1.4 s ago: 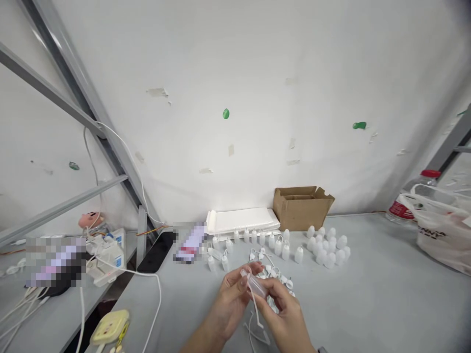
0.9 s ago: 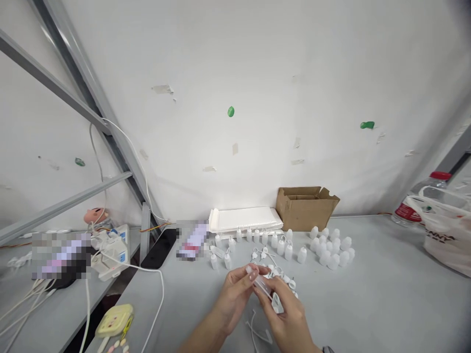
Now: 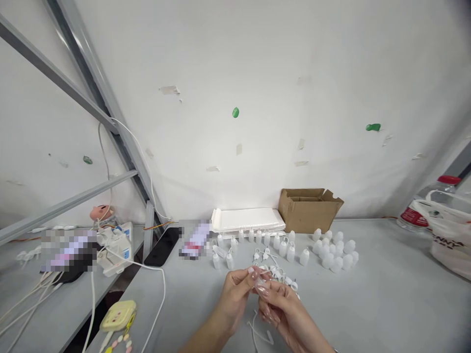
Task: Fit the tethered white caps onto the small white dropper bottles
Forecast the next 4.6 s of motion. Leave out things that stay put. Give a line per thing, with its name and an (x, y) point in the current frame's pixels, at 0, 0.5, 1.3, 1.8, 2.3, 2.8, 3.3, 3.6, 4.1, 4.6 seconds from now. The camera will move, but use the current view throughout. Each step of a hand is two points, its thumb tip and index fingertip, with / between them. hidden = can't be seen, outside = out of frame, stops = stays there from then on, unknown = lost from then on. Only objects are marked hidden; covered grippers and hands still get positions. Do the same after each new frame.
small translucent dropper bottle: (261, 283) (259, 280) (261, 276) (258, 275) (248, 266) (248, 267) (247, 266) (249, 267) (252, 269) (272, 287)
white bottle cap: hidden hidden hidden hidden (294, 323) (295, 319) (295, 315) (292, 314) (287, 300) (272, 276)
left hand: (259, 268)/(268, 280) (256, 264)/(265, 273) (256, 260)/(266, 273) (267, 272)/(269, 269) (251, 260)/(255, 259) (250, 259)/(254, 259) (249, 259)/(254, 259) (251, 260)/(255, 260) (259, 266)/(259, 264) (281, 297)/(283, 297)
right hand: (259, 284)/(266, 305) (255, 287)/(254, 287) (267, 276)/(261, 283) (266, 275)/(259, 290) (293, 271)/(288, 269) (296, 329)/(287, 320) (299, 326)/(291, 313) (294, 321)/(289, 312) (287, 303)/(282, 302) (274, 275)/(268, 274)

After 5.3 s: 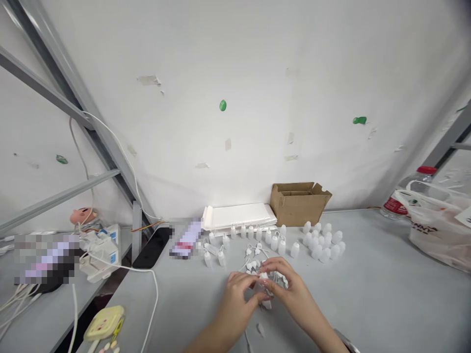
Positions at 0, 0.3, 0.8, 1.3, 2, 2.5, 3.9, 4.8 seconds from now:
small translucent dropper bottle: (261, 285) (262, 286) (269, 317) (259, 287) (259, 287) (259, 287) (259, 284) (259, 283)
white bottle cap: (263, 277) (263, 279) (273, 308) (267, 282) (266, 283) (264, 282) (264, 280) (267, 282)
left hand: (269, 293)/(267, 286) (264, 290)/(268, 280) (274, 326)/(282, 334) (267, 298)/(266, 290) (265, 297)/(263, 284) (251, 281)/(261, 280) (251, 280)/(261, 275) (254, 282)/(259, 278)
right hand: (262, 276)/(261, 274) (265, 279)/(258, 277) (276, 307)/(275, 311) (268, 283)/(264, 280) (270, 284)/(268, 290) (262, 277)/(266, 299) (261, 278)/(267, 294) (265, 280)/(272, 293)

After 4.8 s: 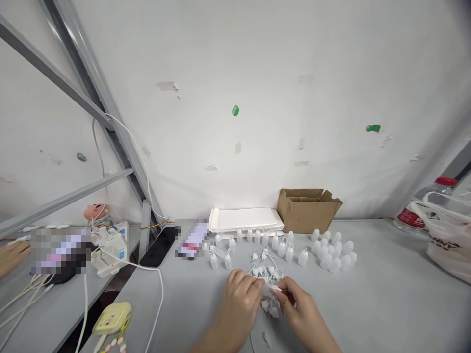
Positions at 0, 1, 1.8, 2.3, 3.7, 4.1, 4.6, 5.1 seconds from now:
small translucent dropper bottle: (266, 289) (274, 285) (266, 289) (265, 289) (263, 292) (264, 288) (265, 289) (224, 290)
white bottle cap: (275, 289) (276, 280) (263, 283) (262, 282) (261, 288) (262, 284) (263, 284) (221, 283)
left hand: (262, 288)/(266, 284) (261, 274)/(256, 261) (255, 267)/(260, 272) (257, 269)/(261, 275) (261, 277)/(265, 280) (252, 264)/(255, 267) (260, 274)/(262, 279) (218, 275)/(222, 275)
right hand: (273, 287)/(280, 301) (272, 291)/(270, 284) (267, 299)/(261, 286) (268, 298)/(261, 286) (266, 303)/(258, 292) (267, 300)/(265, 287) (271, 300)/(265, 289) (273, 292)/(265, 275)

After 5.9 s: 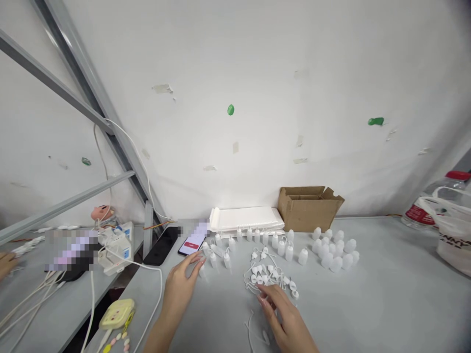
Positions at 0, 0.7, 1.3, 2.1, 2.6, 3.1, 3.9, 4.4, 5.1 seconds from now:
small translucent dropper bottle: (347, 262) (347, 262) (349, 261) (346, 266) (350, 268) (345, 280) (302, 284) (272, 291) (265, 290)
thin white tether strap: hidden hidden hidden hidden hidden (252, 286) (253, 286) (256, 275) (259, 278)
left hand: (202, 260)/(200, 254) (247, 276)/(251, 265) (266, 306)/(265, 289) (255, 286)/(259, 281) (252, 287)/(255, 284) (244, 262)/(247, 273) (240, 285)/(244, 284) (249, 272)/(250, 271) (255, 268)/(260, 275)
right hand: (264, 300)/(255, 289) (359, 255)/(356, 250) (349, 258)/(347, 256) (348, 260)/(350, 260) (352, 261)/(352, 261) (334, 273)/(335, 269) (297, 282)/(300, 269) (266, 291)/(262, 281) (263, 296)/(261, 291)

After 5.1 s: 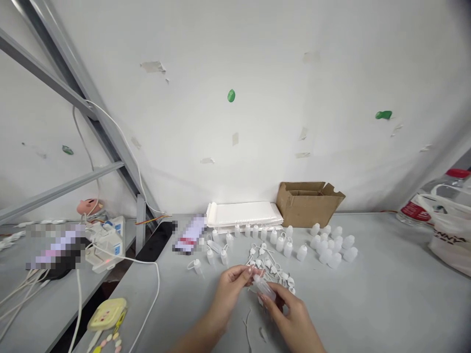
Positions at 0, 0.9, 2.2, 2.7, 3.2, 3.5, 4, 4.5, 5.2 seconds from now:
small translucent dropper bottle: (264, 288) (264, 285) (263, 283) (262, 277) (262, 289) (261, 286) (268, 275) (278, 272) (275, 278)
thin white tether strap: (258, 276) (263, 283) (263, 282) (264, 278) (269, 293) (262, 287) (270, 276) (281, 275) (278, 280)
left hand: (255, 266)/(259, 272) (259, 271)/(260, 274) (253, 268)/(269, 274) (251, 263)/(257, 261) (257, 273)/(264, 271) (253, 272)/(267, 271) (246, 258)/(254, 258) (247, 272)/(254, 267) (246, 271)/(252, 269)
right hand: (262, 294)/(259, 288) (269, 295)/(261, 278) (261, 283)/(258, 299) (260, 282)/(257, 283) (262, 301)/(259, 285) (259, 292)/(253, 295) (269, 279)/(265, 285) (281, 278)/(276, 279) (275, 284)/(269, 283)

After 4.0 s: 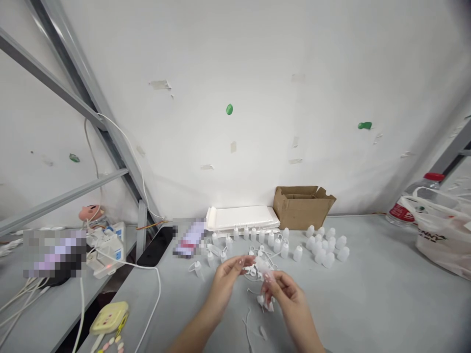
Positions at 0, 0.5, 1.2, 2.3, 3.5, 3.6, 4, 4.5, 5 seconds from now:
small translucent dropper bottle: (266, 273) (275, 270) (272, 276) (264, 282) (259, 287) (260, 287) (263, 288) (264, 284) (264, 283)
white bottle cap: hidden (248, 263) (246, 271) (256, 264) (250, 268) (252, 269) (255, 270) (255, 274) (253, 274)
thin white tether strap: (267, 274) (277, 272) (275, 278) (268, 282) (262, 287) (263, 287) (265, 288) (267, 283) (267, 283)
left hand: (245, 257)/(253, 258) (246, 273)/(253, 269) (245, 273)/(251, 270) (255, 270)/(257, 266) (250, 263)/(254, 264) (250, 265)/(254, 267) (252, 266)/(255, 263) (256, 270)/(255, 272) (256, 272)/(254, 269)
right hand: (267, 276)/(263, 283) (278, 275)/(273, 278) (273, 281)/(268, 282) (266, 287)/(262, 290) (260, 291)/(256, 299) (261, 290)/(256, 296) (263, 288)/(257, 296) (266, 290)/(263, 288) (266, 287)/(264, 288)

